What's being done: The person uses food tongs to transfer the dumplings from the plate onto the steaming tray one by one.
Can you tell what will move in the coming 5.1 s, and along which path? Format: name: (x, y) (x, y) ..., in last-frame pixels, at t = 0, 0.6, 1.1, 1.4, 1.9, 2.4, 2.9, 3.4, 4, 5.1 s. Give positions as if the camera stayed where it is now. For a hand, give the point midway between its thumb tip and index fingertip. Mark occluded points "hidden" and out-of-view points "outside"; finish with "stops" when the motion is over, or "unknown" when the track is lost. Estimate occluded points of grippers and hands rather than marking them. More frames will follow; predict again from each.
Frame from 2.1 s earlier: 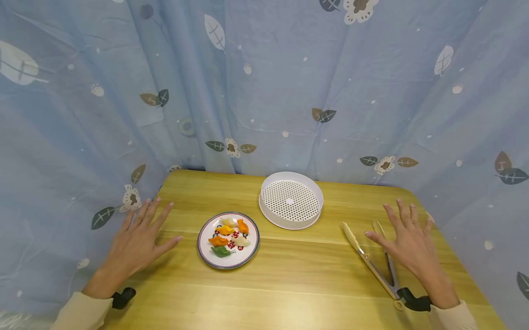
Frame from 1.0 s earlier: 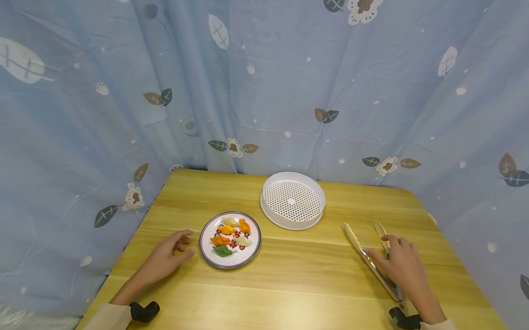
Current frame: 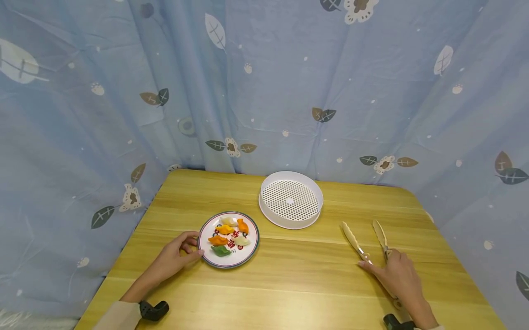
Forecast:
metal food tongs with cream tips: (374, 252) (373, 250) (366, 241) (357, 238) (338, 231) (317, 234) (304, 239) (288, 244) (275, 245) (269, 244)
right hand: (373, 265) (374, 262) (363, 253) (355, 247) (341, 244) (320, 248) (307, 248) (294, 255) (279, 250) (272, 248)

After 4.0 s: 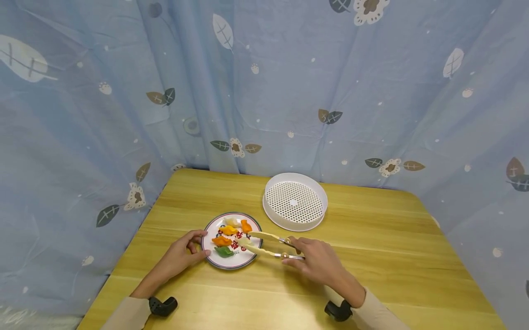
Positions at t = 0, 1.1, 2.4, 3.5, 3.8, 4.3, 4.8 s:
metal food tongs with cream tips: (279, 247) (274, 246) (307, 217) (319, 200) (319, 198) stops
white dumpling: (245, 241) (246, 240) (277, 202) (296, 187) stops
right hand: (283, 252) (276, 250) (311, 222) (322, 204) (320, 201) stops

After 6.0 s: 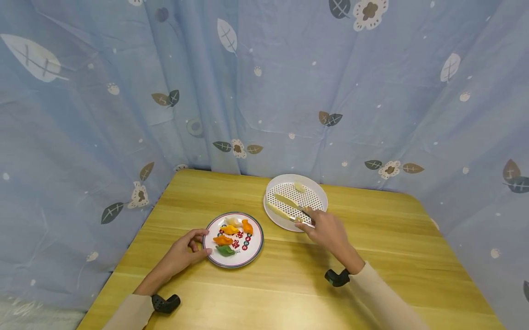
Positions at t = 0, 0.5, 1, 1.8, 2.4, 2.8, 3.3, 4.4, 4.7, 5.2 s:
metal food tongs with cream tips: (297, 214) (284, 224) (275, 233) (270, 235) (270, 233) (275, 229) (288, 217) (306, 201) stops
orange dumpling: (247, 226) (247, 226) (247, 226) (247, 226) (248, 224) (251, 217) (262, 202) (286, 187) stops
right hand: (297, 217) (286, 230) (279, 242) (275, 242) (275, 240) (278, 233) (290, 221) (306, 203) stops

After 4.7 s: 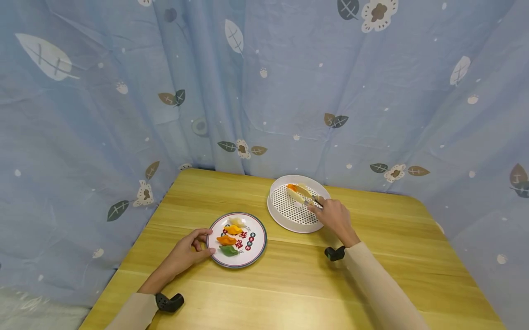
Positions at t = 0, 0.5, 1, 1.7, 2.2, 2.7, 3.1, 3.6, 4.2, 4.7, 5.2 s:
metal food tongs with cream tips: (310, 201) (309, 198) (311, 199) (301, 210) (283, 220) (270, 226) (265, 229) (264, 229) (265, 229) (272, 225) (282, 216)
white dumpling: (237, 222) (237, 222) (237, 222) (237, 222) (237, 222) (237, 222) (237, 222) (237, 222) (238, 221) (244, 213) (256, 201)
right hand: (311, 203) (310, 202) (312, 201) (302, 213) (286, 226) (274, 229) (269, 233) (266, 234) (267, 235) (274, 227) (285, 220)

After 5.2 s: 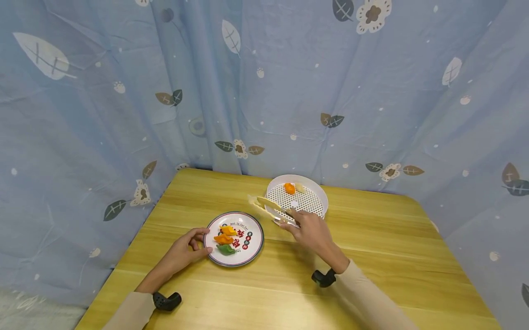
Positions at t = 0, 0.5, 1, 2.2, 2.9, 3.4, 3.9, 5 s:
metal food tongs with cream tips: (279, 214) (292, 210) (299, 206) (300, 200) (296, 200) (286, 209) (271, 222) (256, 234)
white dumpling: (254, 200) (267, 193) (278, 191) stops
right hand: (282, 218) (292, 213) (301, 209) (300, 203) (297, 204) (286, 212) (274, 226) (261, 238)

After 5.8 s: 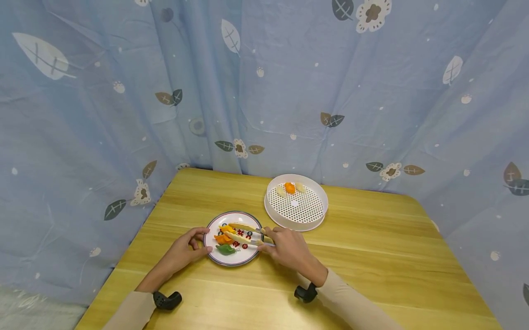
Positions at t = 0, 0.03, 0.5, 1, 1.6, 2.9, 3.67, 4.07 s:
metal food tongs with cream tips: (255, 237) (255, 237) (255, 235) (267, 225) (282, 216) (300, 207) stops
yellow dumpling: (227, 229) (227, 229) (228, 226) (239, 214) (257, 201) (279, 194) stops
right hand: (258, 240) (258, 240) (258, 239) (269, 229) (285, 219) (302, 213) (299, 212) (301, 209)

